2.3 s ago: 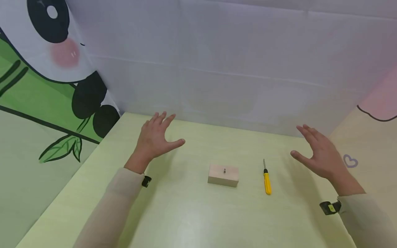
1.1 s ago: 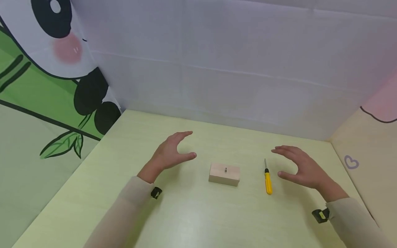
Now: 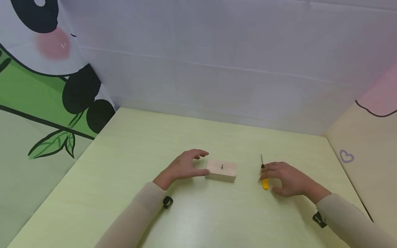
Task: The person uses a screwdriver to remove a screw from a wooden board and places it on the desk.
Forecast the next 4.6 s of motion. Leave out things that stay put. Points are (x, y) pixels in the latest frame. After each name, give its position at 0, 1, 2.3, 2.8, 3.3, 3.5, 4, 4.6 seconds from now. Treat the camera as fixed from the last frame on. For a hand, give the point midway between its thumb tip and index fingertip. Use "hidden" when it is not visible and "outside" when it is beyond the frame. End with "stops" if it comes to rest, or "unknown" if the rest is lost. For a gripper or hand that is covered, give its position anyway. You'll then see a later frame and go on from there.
yellow-handled screwdriver: (264, 174) (262, 173) (252, 167) (251, 152) (241, 156) (237, 153) (229, 153) (228, 153)
right hand: (261, 182) (256, 187) (245, 170) (244, 154) (237, 147) (233, 145) (226, 144) (224, 144)

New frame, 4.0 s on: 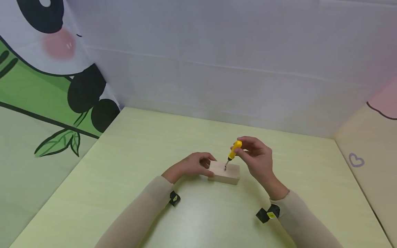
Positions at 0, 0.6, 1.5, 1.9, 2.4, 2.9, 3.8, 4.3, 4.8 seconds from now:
right hand: (230, 145) (228, 145) (224, 148) (222, 148) (223, 147) (224, 147) (224, 146) (221, 150) (224, 147)

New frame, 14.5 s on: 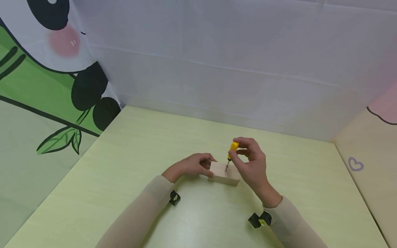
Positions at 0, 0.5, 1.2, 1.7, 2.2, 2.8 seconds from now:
yellow-handled screwdriver: (231, 154) (231, 154) (233, 155) (235, 153) (238, 149) (248, 144)
left hand: (210, 169) (210, 169) (210, 168) (212, 167) (213, 165) (215, 162)
right hand: (226, 146) (226, 146) (227, 145) (231, 143) (236, 139) (242, 132)

